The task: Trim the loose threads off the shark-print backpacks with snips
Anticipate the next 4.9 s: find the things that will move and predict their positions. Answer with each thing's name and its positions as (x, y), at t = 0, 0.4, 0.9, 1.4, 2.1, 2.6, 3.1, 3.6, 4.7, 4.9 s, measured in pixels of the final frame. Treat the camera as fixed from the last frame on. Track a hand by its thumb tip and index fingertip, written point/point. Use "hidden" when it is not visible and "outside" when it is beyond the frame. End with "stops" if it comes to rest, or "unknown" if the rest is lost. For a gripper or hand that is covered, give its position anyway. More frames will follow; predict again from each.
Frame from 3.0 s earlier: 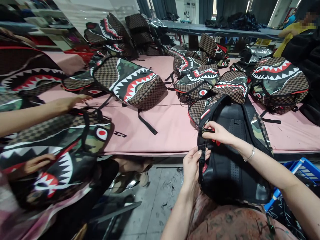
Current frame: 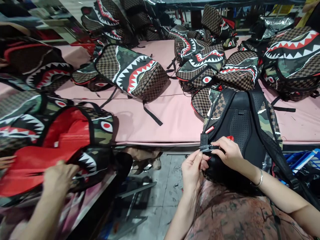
red-handled thread snips: (214, 147) (221, 141) (215, 139) (216, 147) (218, 143) (212, 149) (212, 149) (214, 148) (216, 150) (219, 148)
left hand: (204, 152)/(204, 150) (203, 154)/(203, 159) (209, 157)/(208, 152) (208, 157)/(207, 151) (200, 152)/(195, 149) (196, 141)/(196, 147) (198, 150)/(199, 148) (192, 145)/(198, 152) (204, 144)/(200, 155) (204, 144)/(200, 155)
right hand: (213, 149)/(211, 146) (218, 144)/(216, 140) (210, 142)/(209, 140) (216, 148)/(215, 147) (213, 142)/(215, 150) (203, 150)/(201, 148) (203, 151)/(202, 149) (205, 153)/(206, 152) (217, 152)/(213, 147) (220, 149)/(216, 147)

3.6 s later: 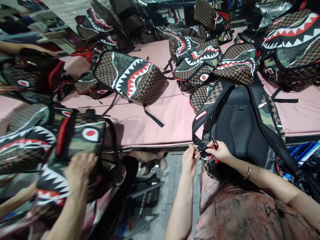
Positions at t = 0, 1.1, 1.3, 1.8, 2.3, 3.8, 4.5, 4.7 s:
red-handled thread snips: (215, 145) (217, 147) (219, 145) (225, 147) (222, 149) (227, 150) (227, 144) (226, 144)
left hand: (192, 144)/(198, 151) (204, 142)/(201, 153) (204, 142)/(201, 153) (210, 148)/(207, 149) (210, 148)/(207, 151) (212, 150)/(210, 148) (213, 151)/(212, 149) (214, 152)/(213, 150)
right hand: (206, 150)/(207, 149) (217, 149)/(213, 144) (221, 146)/(216, 144) (224, 148)/(221, 145) (220, 150)/(218, 149) (221, 151)/(220, 150) (224, 145)/(222, 146) (223, 146)/(222, 147)

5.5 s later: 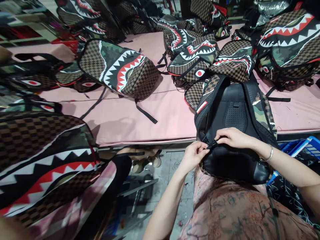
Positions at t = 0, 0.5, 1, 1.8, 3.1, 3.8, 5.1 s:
shark-print backpack with black padded back: (237, 129) (236, 128) (237, 129) (226, 133) (238, 131) (241, 131) (243, 132)
red-handled thread snips: (221, 138) hidden hidden hidden (253, 144) (264, 151) (269, 151)
left hand: (210, 151)/(208, 150) (210, 152)/(210, 152) (212, 152)/(210, 152) (181, 137)/(178, 138) (243, 145)/(242, 148) (247, 138)/(243, 127) (250, 153)/(248, 153)
right hand: (217, 141)/(217, 143) (217, 141)/(218, 141) (216, 141)/(218, 141) (284, 133)/(279, 130) (256, 146)/(253, 144) (252, 156)/(253, 155) (267, 157)/(263, 152)

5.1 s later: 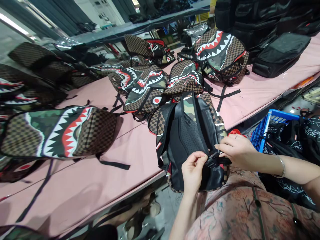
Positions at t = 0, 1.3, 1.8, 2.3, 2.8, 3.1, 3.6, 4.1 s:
red-handled thread snips: (221, 146) (212, 164) (215, 147) (211, 146) (214, 158) (215, 154) (213, 156) (216, 152)
left hand: (206, 156)/(205, 157) (198, 146)/(196, 153) (197, 146)/(195, 150) (197, 146)/(194, 152) (198, 144)/(201, 148) (196, 146)/(197, 148) (201, 148)/(197, 156) (197, 146)/(197, 152)
right hand: (219, 153)/(217, 149) (211, 161)/(212, 165) (213, 149)/(212, 146) (208, 150)/(210, 148) (210, 166)/(209, 158) (210, 158)/(212, 160) (208, 155)/(212, 159) (211, 154)/(207, 150)

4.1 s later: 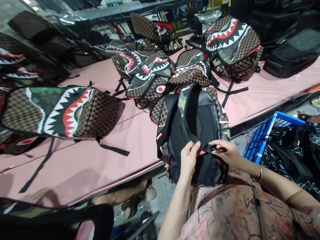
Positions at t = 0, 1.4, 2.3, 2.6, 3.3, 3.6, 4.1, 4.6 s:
red-handled thread snips: (219, 150) (219, 151) (221, 143) (220, 142) (222, 147) (220, 161) (229, 165) (218, 139)
left hand: (200, 143)/(199, 148) (202, 145)/(199, 137) (204, 145)/(205, 146) (204, 145)/(205, 146) (195, 144)/(201, 149) (208, 147)/(204, 149) (208, 146)/(209, 155) (218, 168)/(228, 164)
right hand: (214, 151)/(210, 147) (216, 148)/(216, 150) (217, 145)/(217, 143) (216, 145)/(220, 145) (215, 153)/(216, 148) (219, 163)/(217, 160) (229, 169)/(228, 167) (208, 143)/(215, 146)

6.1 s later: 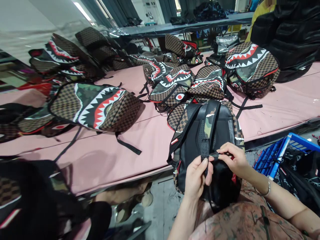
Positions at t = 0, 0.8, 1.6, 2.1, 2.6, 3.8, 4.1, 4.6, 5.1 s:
shark-print backpack with black padded back: (209, 152) (207, 152) (207, 151) (212, 149) (216, 151) (213, 151) (212, 151) (218, 149) (202, 175)
red-handled thread snips: (220, 155) (219, 153) (244, 131) (250, 123) (249, 122) (186, 119) (189, 121) (252, 123) (261, 198)
right hand: (220, 154)/(218, 153) (222, 153)/(219, 150) (241, 129)/(238, 127) (247, 122)/(244, 119) (247, 121)/(245, 118) (191, 119)/(189, 118) (194, 119)/(192, 119) (246, 122)/(245, 117) (246, 182)/(246, 177)

